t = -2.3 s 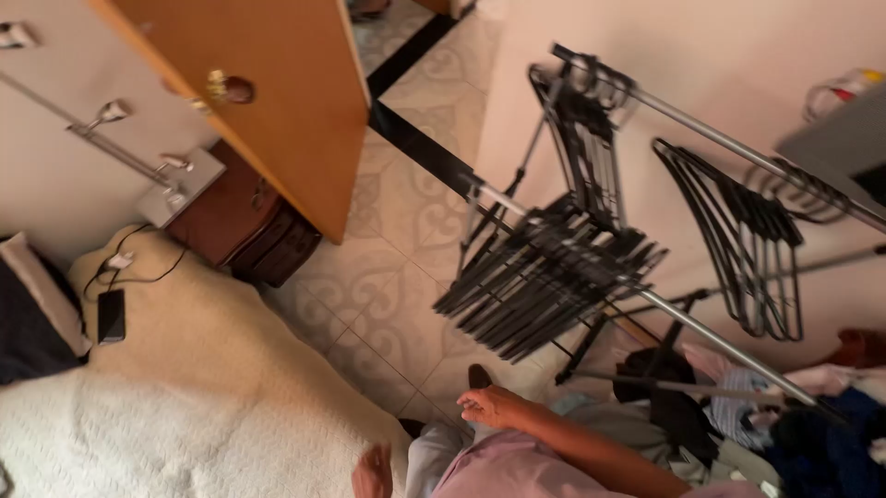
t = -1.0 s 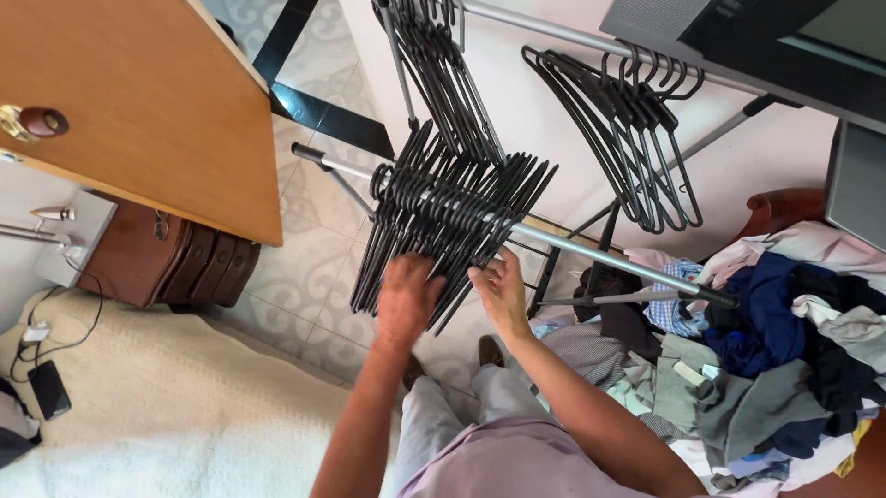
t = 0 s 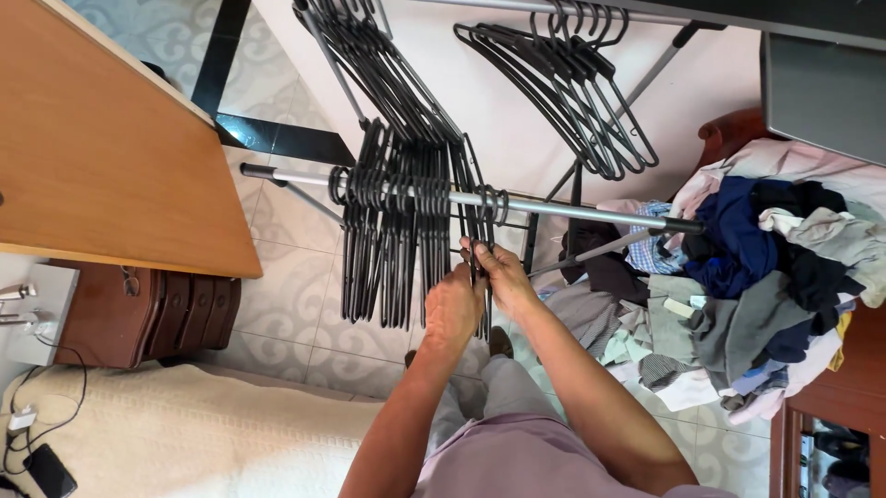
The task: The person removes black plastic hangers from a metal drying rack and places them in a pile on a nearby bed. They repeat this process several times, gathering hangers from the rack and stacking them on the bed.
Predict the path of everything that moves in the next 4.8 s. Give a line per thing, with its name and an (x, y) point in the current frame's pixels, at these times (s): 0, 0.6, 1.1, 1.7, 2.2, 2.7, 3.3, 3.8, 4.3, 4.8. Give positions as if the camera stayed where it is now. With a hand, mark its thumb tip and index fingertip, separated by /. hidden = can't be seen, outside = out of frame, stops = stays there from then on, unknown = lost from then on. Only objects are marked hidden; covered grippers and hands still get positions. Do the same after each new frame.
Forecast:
small bunch of black hangers: (478, 235) (500, 245) (504, 232) (497, 251) (499, 242) (499, 237) (502, 227) (509, 229) (508, 274) (512, 292)
left hand: (483, 281)/(471, 278) (482, 272)/(479, 270) (488, 283)/(484, 285) (479, 279)/(487, 291) (473, 273)/(482, 284) (469, 274)/(479, 284) (471, 280)/(474, 289) (481, 294)/(483, 308) (493, 298)/(499, 311) (514, 320)/(504, 319)
right hand: (474, 238)/(466, 245) (511, 249)/(498, 241) (510, 211)/(493, 229) (489, 253)/(490, 238) (490, 257)/(491, 235) (493, 254)/(492, 230) (501, 227)/(498, 220) (507, 222)/(502, 222) (512, 277)/(505, 264) (527, 282)/(511, 285)

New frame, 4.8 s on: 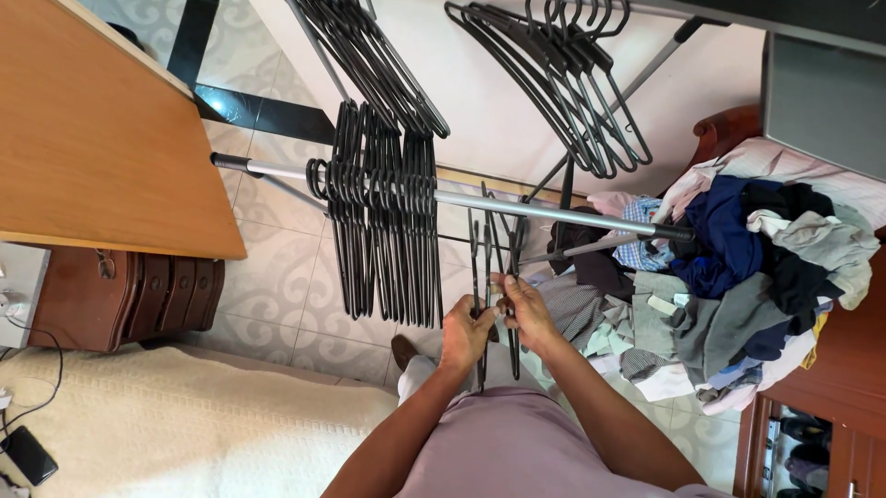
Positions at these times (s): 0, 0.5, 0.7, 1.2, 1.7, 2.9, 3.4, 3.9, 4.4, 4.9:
small bunch of black hangers: (494, 284) (489, 285) (492, 295) (500, 297) (497, 301) (502, 335) (502, 337) (496, 335) (493, 331) (488, 331)
thick bunch of black hangers: hidden hidden hidden hidden hidden (423, 222) (420, 216) (433, 211) (434, 217) (427, 239)
left hand: (496, 312)/(486, 311) (499, 316)/(492, 318) (502, 319)/(494, 324) (511, 329)/(501, 331) (503, 321)/(493, 327) (469, 345)/(471, 346) (440, 262)/(403, 239) (422, 271)/(398, 243) (426, 268)/(404, 243) (416, 276)/(401, 252)
right hand: (510, 275)/(493, 277) (502, 286)/(493, 289) (508, 284)/(511, 267) (510, 257)/(509, 256) (503, 259)/(506, 267) (540, 333)/(546, 357) (529, 327)/(540, 355) (520, 327)/(535, 352) (519, 323)/(535, 349) (514, 323)/(525, 348)

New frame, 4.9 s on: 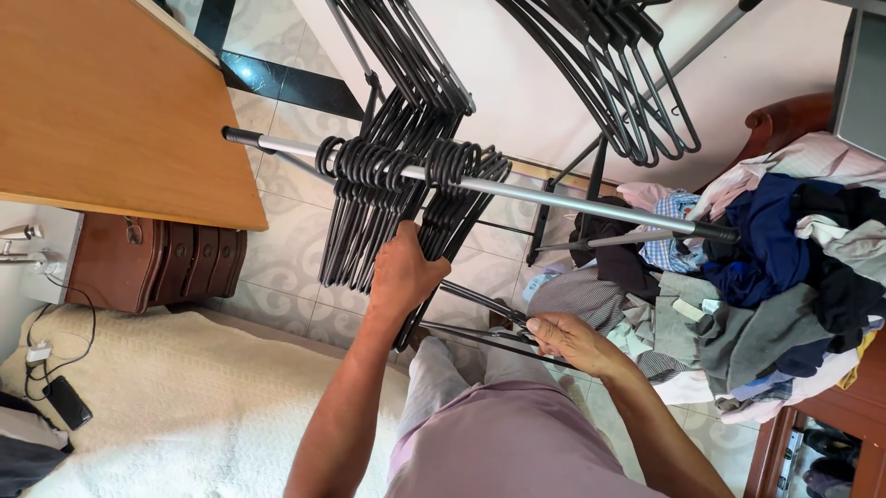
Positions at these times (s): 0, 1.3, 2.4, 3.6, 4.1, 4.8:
small bunch of black hangers: (504, 326) (499, 253) (504, 270) (525, 282) (520, 240) (467, 307)
thick bunch of black hangers: (446, 228) (465, 236) (468, 242) (454, 254) (430, 349) (405, 372)
left hand: (432, 266)/(418, 240) (459, 271)/(456, 274) (472, 293)/(458, 283) (465, 293)/(458, 276) (409, 381)/(412, 370) (385, 395)/(392, 388)
right hand: (531, 321)/(541, 347) (462, 250)/(493, 259) (504, 260)/(481, 266) (534, 271)/(542, 294) (526, 261)/(525, 279) (490, 386)/(475, 342)

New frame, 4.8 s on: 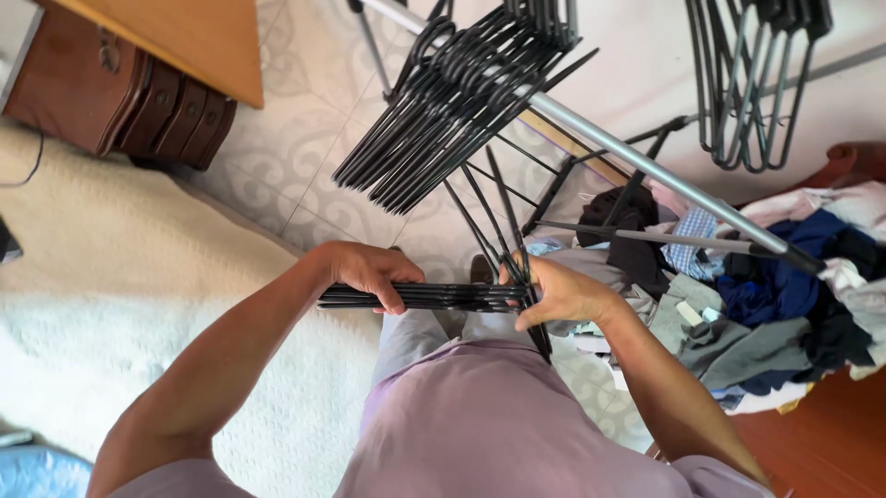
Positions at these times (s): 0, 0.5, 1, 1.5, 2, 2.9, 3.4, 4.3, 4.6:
small bunch of black hangers: (509, 249) (483, 242) (436, 258) (379, 262) (358, 270) (281, 329) (260, 431) (307, 493) outside
thick bunch of black hangers: (426, 296) (427, 317) (405, 327) (371, 334) (356, 319) (290, 367) (317, 437) (345, 485) outside
left hand: (399, 313)/(407, 308) (408, 345)/(417, 335) (377, 351)/(392, 339) (341, 370)/(357, 353) (329, 340)/(327, 328) (276, 369)/(277, 391) (280, 467)/(282, 471) outside outside
right hand: (515, 332)/(505, 286) (502, 321)/(498, 289) (467, 328)/(475, 300) (418, 326)/(411, 290) (362, 319)/(361, 293) (257, 370)/(281, 387) (278, 493)/(307, 459) outside/(336, 484) outside

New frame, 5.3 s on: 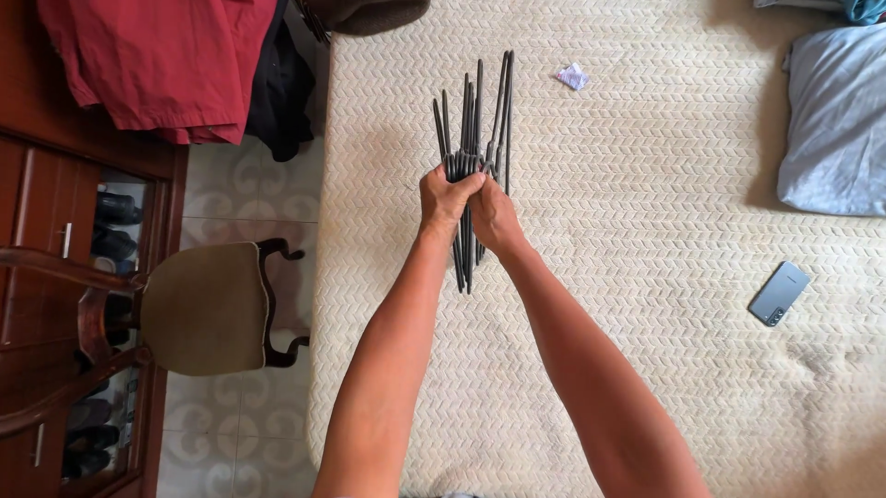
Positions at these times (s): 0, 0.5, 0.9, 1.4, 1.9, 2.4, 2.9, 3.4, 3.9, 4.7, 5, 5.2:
small bunch of black hangers: (497, 152) (471, 190) (464, 188) (461, 196) (461, 196) (461, 196) (461, 196) hidden hidden hidden hidden hidden
thick bunch of black hangers: (461, 169) (440, 188) (428, 186) (422, 185) (422, 185) (422, 185) (422, 185) hidden hidden hidden hidden hidden
left hand: (499, 176)/(472, 162) (462, 181)/(438, 181) (427, 179)/(373, 173) (352, 201)/(331, 210) (377, 283)/(365, 287) (506, 451)/(509, 449) (609, 497)/(602, 497) outside outside outside outside outside
right hand: (477, 185)/(468, 199) (460, 192)/(453, 191) (454, 231)/(446, 201) (486, 295)/(484, 266) (519, 380)/(519, 344) outside/(572, 466) outside outside outside outside outside outside

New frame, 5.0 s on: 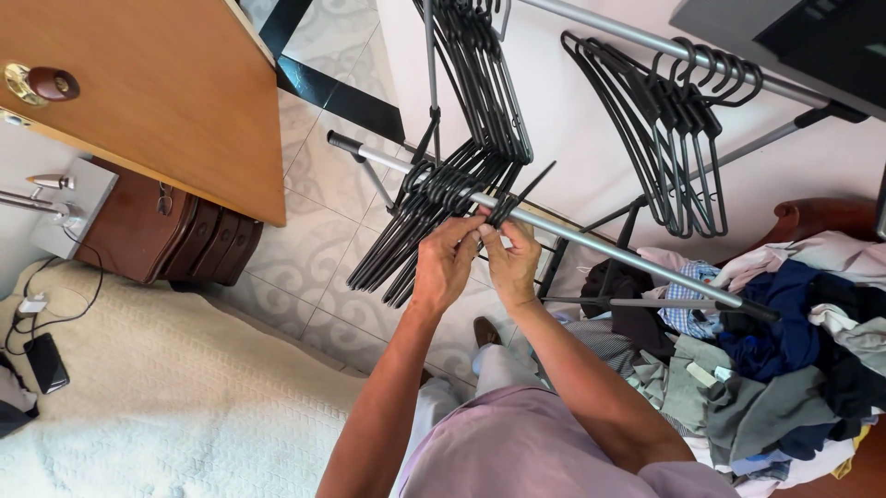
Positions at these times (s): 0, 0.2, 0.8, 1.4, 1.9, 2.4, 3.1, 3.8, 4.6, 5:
loose bunch of black hangers: (496, 225) (499, 236) (516, 231) (505, 245) (526, 243) (558, 247) (554, 271) (551, 260) (611, 287) (610, 338)
single black plastic hanger: hidden hidden hidden hidden (475, 242) (461, 270) (487, 267) (484, 259) (448, 314) (433, 382)
left hand: (476, 231)/(485, 217) (475, 236)/(478, 224) (513, 232)/(511, 226) (512, 227)/(508, 223) (469, 226)/(462, 223) (457, 275)/(450, 276) (493, 273)/(486, 275) (490, 268)/(482, 269) (451, 325)/(444, 322) (444, 410)/(432, 401)
right hand: (475, 223)/(479, 215) (496, 229)/(495, 222) (508, 238)/(512, 228) (507, 239)/(510, 232) (521, 246)/(526, 235) (568, 267)/(570, 259) (587, 266)/(582, 254) (580, 272)/(574, 266) (646, 307)/(640, 305) (624, 375)/(625, 370)

